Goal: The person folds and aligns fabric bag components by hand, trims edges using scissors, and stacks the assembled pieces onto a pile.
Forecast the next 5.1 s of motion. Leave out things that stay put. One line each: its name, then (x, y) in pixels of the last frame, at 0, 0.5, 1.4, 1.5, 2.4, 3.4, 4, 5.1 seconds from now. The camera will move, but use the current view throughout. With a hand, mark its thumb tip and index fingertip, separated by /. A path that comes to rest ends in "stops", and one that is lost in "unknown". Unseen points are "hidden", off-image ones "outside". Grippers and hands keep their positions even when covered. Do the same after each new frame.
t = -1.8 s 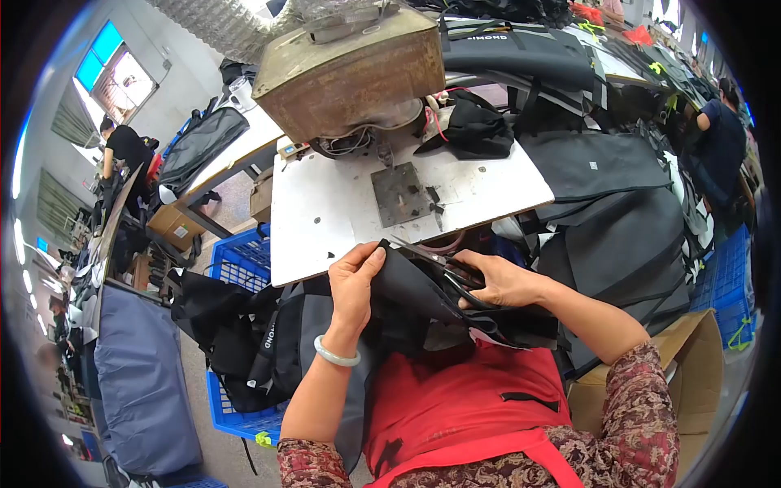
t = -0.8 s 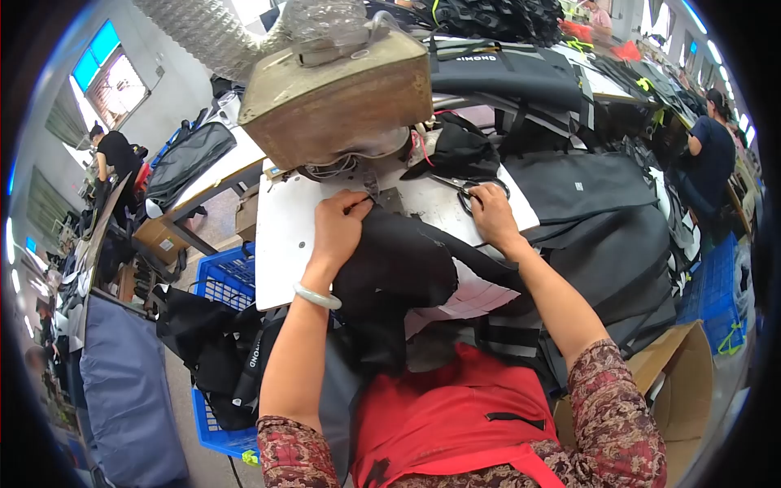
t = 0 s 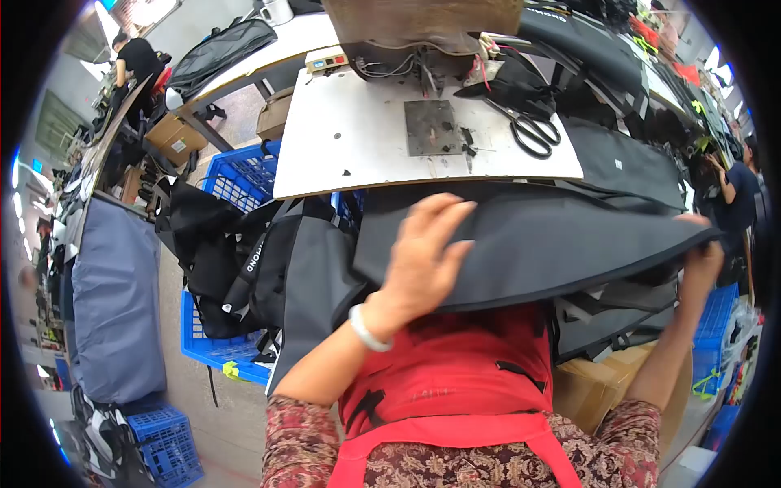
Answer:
dark gray fabric bag panel: (531, 250) (568, 235) (552, 290) (554, 295) (602, 248) (554, 280) (553, 308) (533, 243)
dark gray fabric bag panel: (317, 287) (319, 296) (417, 347) (420, 345) (425, 346) (389, 337) (406, 329) (403, 273)
left hand: (465, 245)/(468, 206) (391, 277)/(391, 249) (529, 424)/(518, 417) (529, 424)/(519, 417) (519, 347)/(521, 334) (461, 290)/(455, 284) (458, 258)/(462, 256) (453, 136)/(450, 130)
right hand: (689, 225)/(682, 223) (711, 223)/(712, 226) (520, 181)/(505, 193) (501, 219)/(500, 218) (656, 154)/(661, 167) (560, 187)/(564, 195) (545, 325)/(557, 320) (488, 140)/(488, 137)

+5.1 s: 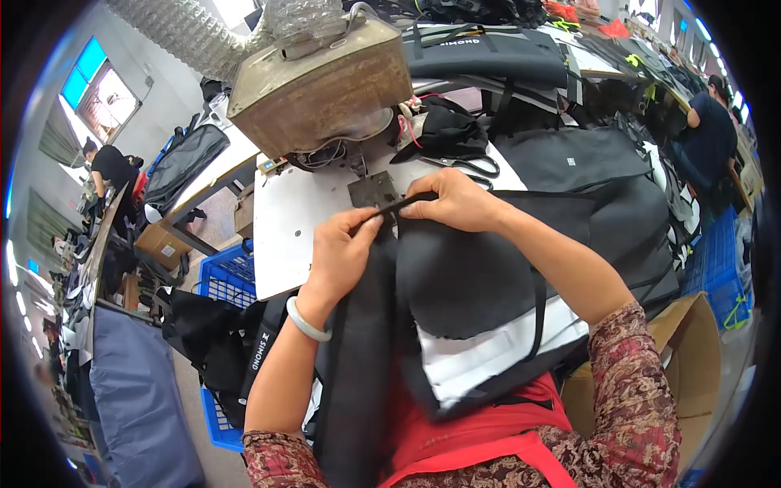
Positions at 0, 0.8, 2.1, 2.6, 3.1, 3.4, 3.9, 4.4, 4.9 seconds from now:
dark gray fabric bag panel: (494, 281) (471, 269) (619, 167) (609, 235) stops
dark gray fabric bag panel: (354, 354) (344, 330) (388, 363) (387, 358) (387, 372) (367, 381) (362, 373) (388, 379) (391, 335)
left hand: (378, 220)/(376, 214) (358, 194)/(356, 191) (423, 325)/(418, 311) (413, 326)/(412, 322) (393, 382)/(385, 378) (399, 387)/(393, 385) (365, 441)/(355, 431) (383, 354)/(386, 328) (367, 295)/(378, 294)
right hand: (407, 214)/(411, 208) (381, 190)/(389, 185) (719, 106)/(716, 98) (631, 304)/(628, 286) (551, 304)/(538, 287) (403, 369)/(387, 359) (432, 357)/(412, 344) (400, 329)/(403, 329) (409, 282)/(414, 285)

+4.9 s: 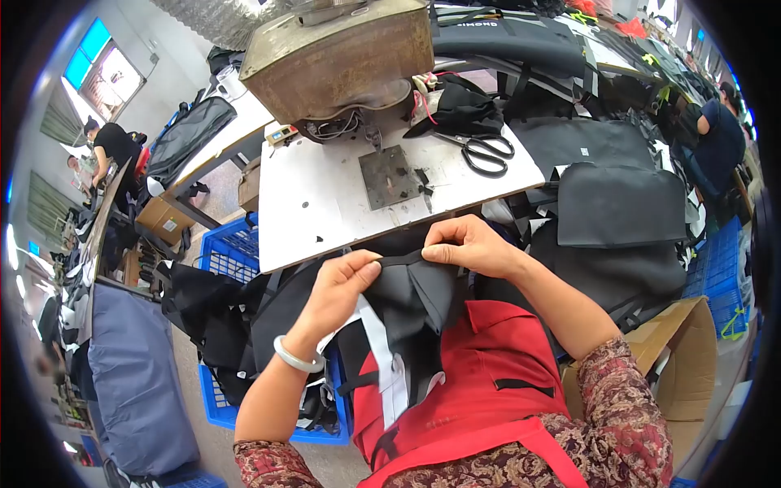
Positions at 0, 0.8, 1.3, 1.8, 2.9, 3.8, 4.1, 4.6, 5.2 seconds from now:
dark gray fabric bag panel: (403, 311) (397, 245) (398, 238) (396, 250) (552, 268) (548, 285) (521, 284) (506, 240) (497, 225)
dark gray fabric bag panel: hidden hidden hidden hidden (327, 347) (389, 379) (367, 343) (366, 285) (369, 266)
left hand: (379, 268)/(390, 268) (372, 168)/(378, 170) (372, 155)/(378, 156) (356, 169)/(365, 169) (377, 308)/(379, 303) (441, 257)/(435, 246) (393, 232)/(395, 232) (372, 175)/(372, 177) (372, 163)/(375, 162)
right hand: (424, 255)/(428, 260) (388, 169)/(388, 171) (389, 155)/(384, 157) (444, 152)/(438, 151) (705, 199)/(699, 193) (497, 234)/(501, 233) (439, 214)/(443, 209) (408, 164)/(412, 162) (405, 153)/(412, 151)

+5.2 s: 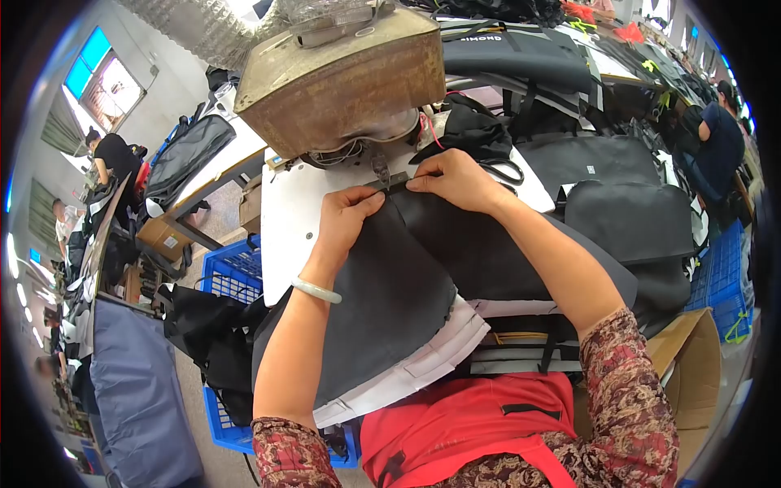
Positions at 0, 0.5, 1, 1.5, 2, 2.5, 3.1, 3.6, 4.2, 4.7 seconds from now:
dark gray fabric bag panel: (506, 256) (521, 302) (668, 197) (638, 223) (629, 209) stops
dark gray fabric bag panel: (378, 305) (383, 316) (410, 374) (383, 363) (370, 348) (373, 390) (410, 377) (426, 309) (416, 262) (428, 274)
left hand: (380, 197)/(382, 195) (374, 218)/(379, 215) (431, 326)/(433, 312) (371, 348)/(378, 332) (350, 410)/(344, 410) (333, 437)/(322, 434) (392, 348)/(388, 337) (391, 254)/(393, 255) (381, 199)/(386, 202) (368, 201)/(372, 198)
right hand: (414, 187)/(421, 183) (477, 255)/(477, 234) unknown

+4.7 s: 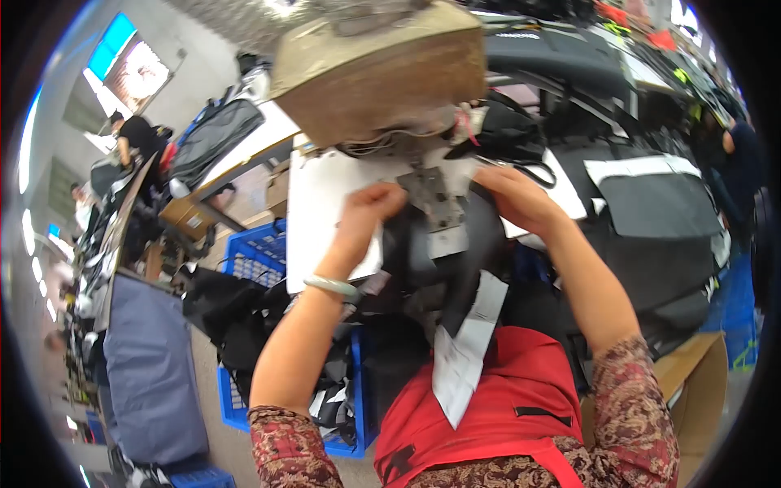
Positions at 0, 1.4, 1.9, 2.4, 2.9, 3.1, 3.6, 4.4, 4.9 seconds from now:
dark gray fabric bag panel: (458, 274) (563, 371) (569, 383) (579, 351) (573, 305) (553, 288) (543, 276) (537, 270) (629, 279)
dark gray fabric bag panel: hidden (330, 354) outside (404, 434) (396, 340) (391, 314) (395, 297) (392, 297) (417, 383)
left hand: (402, 196)/(406, 193) (387, 346)/(386, 336) outside (491, 370)/(472, 374) (424, 246)/(422, 242) (420, 217)/(418, 214) (417, 198)/(416, 198) (394, 194)/(394, 194) (472, 358)/(467, 359)
right hand: (475, 169)/(463, 181) (675, 389)/(668, 377) (623, 394)/(594, 391) (512, 342)/(512, 330) (468, 247)/(465, 231) (459, 216)/(463, 210) (453, 197)/(455, 191) (478, 190)/(472, 176) (701, 205)/(698, 192)

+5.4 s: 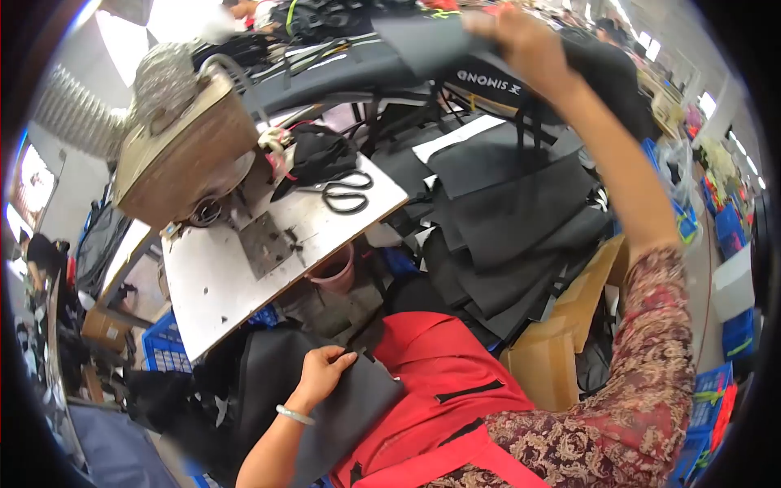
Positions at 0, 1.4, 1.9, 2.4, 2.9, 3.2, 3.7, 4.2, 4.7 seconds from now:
dark gray fabric bag panel: (512, 67) (463, 190) stops
dark gray fabric bag panel: (323, 396) (271, 419) (317, 398) (305, 427) (287, 368) (275, 315) (269, 294) (270, 287) (362, 332)
left hand: (354, 356)/(349, 361) (322, 450)/(309, 451) (359, 476)/(350, 458) (298, 416)/(298, 402) (252, 313)/(258, 308) (243, 259)/(249, 257) (237, 240)/(242, 239) (215, 236)/(220, 231) (338, 328)/(323, 311)
right hand: (502, 37)/(472, 19) (316, 404)/(292, 395) (393, 382)/(382, 384) (329, 392)/(323, 386) (271, 302)/(275, 303) (259, 254)/(263, 253) (253, 234)/(254, 237) (263, 205)/(259, 210) (426, 260)/(424, 252)

